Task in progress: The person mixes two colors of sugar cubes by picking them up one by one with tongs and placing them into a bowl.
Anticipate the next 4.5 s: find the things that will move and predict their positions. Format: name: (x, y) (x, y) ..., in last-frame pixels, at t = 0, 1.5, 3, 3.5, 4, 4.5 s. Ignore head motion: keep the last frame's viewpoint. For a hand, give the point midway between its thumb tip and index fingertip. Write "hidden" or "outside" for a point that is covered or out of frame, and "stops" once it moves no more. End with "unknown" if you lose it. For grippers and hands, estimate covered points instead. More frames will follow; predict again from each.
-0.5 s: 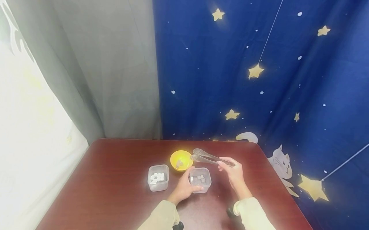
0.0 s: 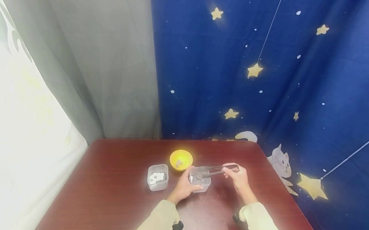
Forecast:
metal tongs: (216, 170) (209, 173) (210, 168) (213, 161) (207, 155) (205, 154)
brown sugar cube: hidden hidden hidden (197, 165) (189, 160) (180, 161)
right hand: (221, 168) (210, 171) (213, 166) (215, 159) (209, 153) (208, 152)

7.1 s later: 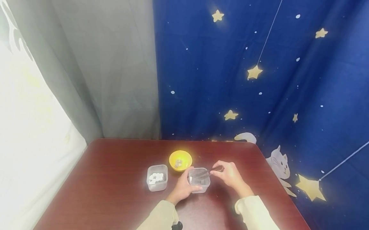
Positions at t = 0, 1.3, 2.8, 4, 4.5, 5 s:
metal tongs: (208, 172) (209, 171) (207, 149) (212, 153) (215, 165) (213, 173)
brown sugar cube: hidden (194, 176) (188, 148) hidden hidden hidden
right hand: (209, 171) (212, 169) (214, 150) (219, 154) (220, 165) (215, 172)

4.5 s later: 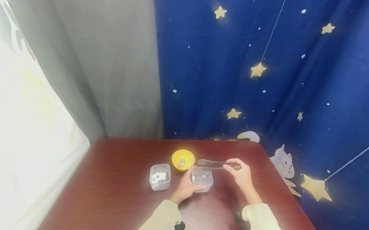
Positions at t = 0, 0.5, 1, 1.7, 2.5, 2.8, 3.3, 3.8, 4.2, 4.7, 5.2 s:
metal tongs: (218, 164) (215, 173) (210, 175) (210, 175) (214, 172) (216, 169) (220, 160) (217, 146) (216, 141) (216, 151) (216, 162)
brown sugar cube: (204, 176) (204, 176) hidden hidden (197, 177) (196, 171) (197, 160) (193, 141) hidden hidden hidden
right hand: (223, 164) (218, 172) (212, 174) (212, 173) (217, 170) (221, 168) (227, 159) (225, 147) (224, 143) (224, 152) (222, 162)

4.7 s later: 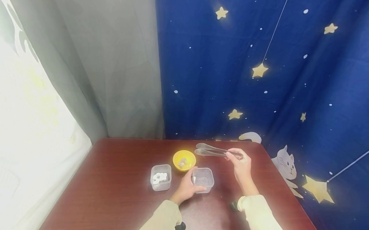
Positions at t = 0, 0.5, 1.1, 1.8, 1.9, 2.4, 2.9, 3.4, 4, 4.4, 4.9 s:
metal tongs: (217, 152) (218, 163) (214, 175) (213, 174) (213, 174) (212, 174) (212, 174) (214, 174) (219, 164) (218, 155) (216, 146)
brown sugar cube: hidden hidden hidden hidden hidden hidden hidden (197, 178) (197, 166) (196, 154) (194, 141)
right hand: (225, 152) (224, 162) (216, 173) (216, 171) (216, 171) (214, 172) (215, 172) (217, 171) (224, 163) (224, 155) (223, 146)

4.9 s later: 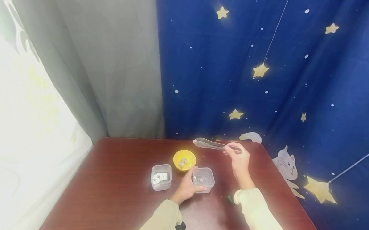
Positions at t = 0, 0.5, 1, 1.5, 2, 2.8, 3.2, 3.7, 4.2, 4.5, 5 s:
metal tongs: (216, 146) (215, 146) (216, 155) (218, 165) (217, 174) (214, 178) (217, 177) (220, 174) (221, 169) (220, 163) (216, 148)
brown sugar cube: (202, 180) (202, 180) (202, 180) (202, 180) hidden hidden (200, 179) (201, 173) (201, 166) (199, 159) (195, 142)
right hand: (223, 146) (221, 146) (222, 155) (223, 164) (223, 173) (216, 177) (220, 177) (224, 174) (227, 170) (226, 164) (224, 149)

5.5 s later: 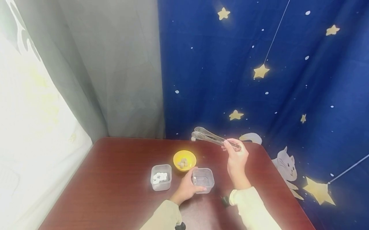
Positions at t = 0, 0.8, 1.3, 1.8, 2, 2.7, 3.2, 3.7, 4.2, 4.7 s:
metal tongs: (216, 139) (214, 155) (218, 166) (215, 176) (213, 177) (212, 177) (212, 177) (212, 175) (217, 172) (219, 166)
brown sugar cube: hidden hidden hidden hidden hidden hidden hidden (197, 178) (197, 174) (199, 167)
right hand: (223, 141) (221, 155) (224, 165) (218, 173) (217, 175) (214, 176) (213, 176) (216, 174) (221, 171) (224, 165)

